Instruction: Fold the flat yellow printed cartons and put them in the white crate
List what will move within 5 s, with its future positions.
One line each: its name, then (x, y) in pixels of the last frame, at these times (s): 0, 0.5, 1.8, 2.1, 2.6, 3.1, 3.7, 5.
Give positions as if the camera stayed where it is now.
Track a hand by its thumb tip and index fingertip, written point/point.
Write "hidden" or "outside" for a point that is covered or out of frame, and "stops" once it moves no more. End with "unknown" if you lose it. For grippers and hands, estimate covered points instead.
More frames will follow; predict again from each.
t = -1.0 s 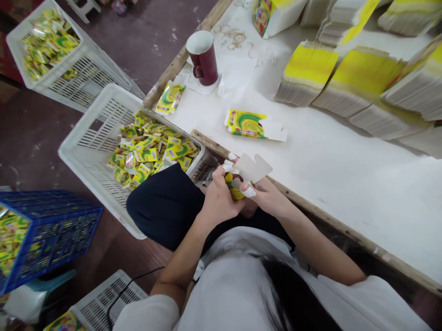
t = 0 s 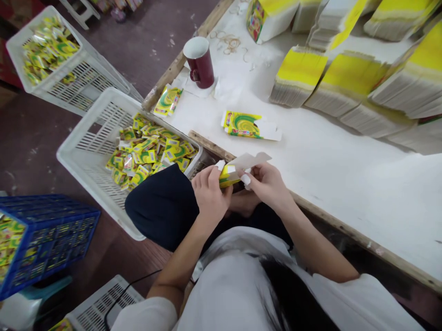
yellow printed carton: (236, 171) (236, 170) (238, 177) (228, 177) (230, 179) (231, 177) (222, 166) hidden
yellow printed carton: (249, 126) (249, 126) (249, 126) (249, 126) (249, 126) (249, 126) (249, 126) (228, 163)
left hand: (227, 180)/(220, 166) (229, 177)/(222, 165) (236, 187)/(229, 169) (239, 192)/(234, 168) (234, 191)/(226, 170) (234, 189)/(228, 167) (225, 174)/(205, 156) (203, 169)/(217, 157)
right hand: (236, 171)/(245, 175) (238, 173)/(241, 172) (240, 178)/(230, 166) (234, 188)/(222, 164) (243, 182)/(228, 178) (241, 186)/(227, 178) (237, 171)/(233, 146) (227, 178)/(236, 167)

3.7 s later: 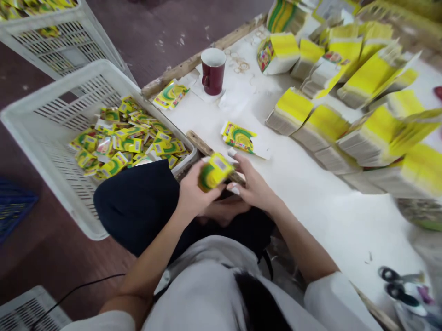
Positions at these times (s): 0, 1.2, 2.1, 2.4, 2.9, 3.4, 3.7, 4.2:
yellow printed carton: (243, 140) (221, 170) (222, 172) (230, 186) (234, 187) (231, 185) (226, 183) (225, 177)
left hand: (218, 180)/(202, 158) (201, 171)/(214, 162) (228, 183)/(209, 159) (237, 197)/(223, 170) (235, 200)/(230, 177) (232, 197)/(225, 169) (228, 196)/(221, 172) (228, 189)/(217, 159)
right hand: (229, 179)/(230, 155) (222, 184)/(231, 175) (236, 183)/(239, 178) (240, 167)/(237, 175) (235, 177)/(222, 166) (234, 186)/(224, 171) (231, 193)/(220, 180) (228, 187)/(229, 161)

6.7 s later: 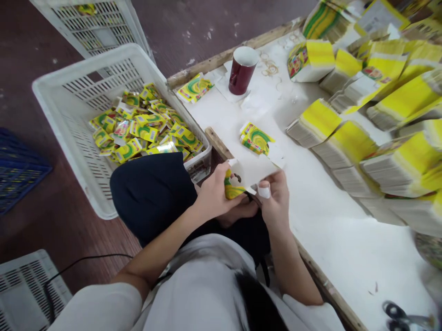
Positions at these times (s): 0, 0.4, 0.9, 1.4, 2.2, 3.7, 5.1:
yellow printed carton: (240, 179) (236, 184) (241, 190) (234, 182) (237, 186) (232, 181) (237, 181)
left hand: (244, 194)/(231, 164) (247, 197)/(230, 169) (242, 207)/(240, 175) (233, 194)/(231, 173) (237, 198)/(238, 175) (231, 179)/(222, 167) (233, 182)/(224, 171)
right hand: (256, 180)/(260, 176) (266, 192)/(234, 177) (236, 194)/(235, 170) (243, 192)/(232, 180) (241, 196)/(235, 186) (244, 193)/(240, 184) (246, 191)/(259, 159)

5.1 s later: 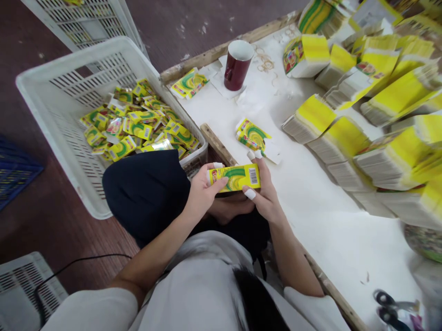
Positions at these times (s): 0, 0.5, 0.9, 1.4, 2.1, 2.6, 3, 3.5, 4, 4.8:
yellow printed carton: (234, 177) (231, 177) (133, 128) hidden hidden hidden hidden hidden hidden hidden
yellow printed carton: (256, 139) (256, 139) (254, 138) (231, 150) (234, 168) (229, 171) (237, 189) (237, 187) (236, 186) (232, 182)
left hand: (230, 178)/(221, 168) (229, 177)/(219, 167) (187, 139)/(167, 130) (213, 165)/(223, 151) (208, 168)/(220, 155) (241, 186)/(225, 157) (243, 201)/(234, 168) (238, 198)/(236, 172) (236, 200)/(235, 170) (232, 191)/(227, 170)
right hand: (243, 187)/(256, 155) (251, 177)/(255, 152) (260, 147)/(266, 147) (242, 169)/(251, 164) (258, 176)/(254, 175) (248, 183)/(246, 179) (257, 172)/(250, 179) (251, 180)/(233, 165) (235, 189)/(231, 167) (241, 192)/(234, 182)

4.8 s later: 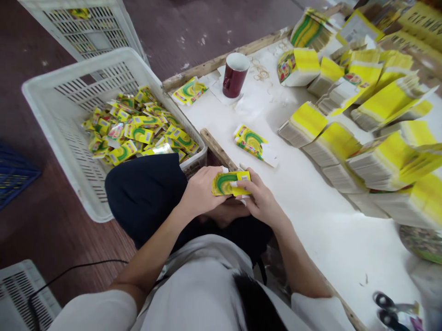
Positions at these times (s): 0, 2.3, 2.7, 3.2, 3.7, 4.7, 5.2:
yellow printed carton: (254, 144) (208, 169) (201, 170) (232, 180) (232, 178) (239, 192) (239, 187)
right hand: (240, 194)/(233, 184) (229, 186)/(235, 178) (211, 197)/(221, 185) (259, 181)/(249, 182) (245, 195)/(249, 188) (254, 186)/(236, 176) (237, 183)/(225, 169)

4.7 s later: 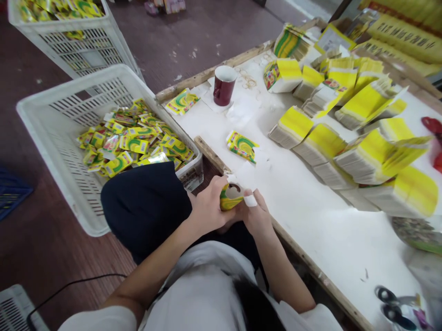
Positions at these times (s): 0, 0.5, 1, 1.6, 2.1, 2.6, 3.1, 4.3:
yellow printed carton: (232, 195) (233, 191) (226, 189) (229, 186) (135, 149) stops
yellow printed carton: (245, 148) (245, 148) (245, 148) (245, 148) (243, 147) (228, 154) (216, 176) (232, 195)
left hand: (237, 205)/(231, 179) (230, 203)/(230, 182) (224, 196)/(221, 178) (227, 200)/(224, 178) (191, 162)/(179, 155) (208, 181)/(210, 163) (205, 176)/(216, 166) (237, 207)/(227, 177)
right hand: (247, 189)/(230, 180) (230, 187)/(219, 174) (239, 193)/(233, 174) (236, 194)/(236, 177) (253, 156)/(256, 153) (236, 174)/(246, 165) (223, 189)/(228, 183) (239, 179)/(223, 190)

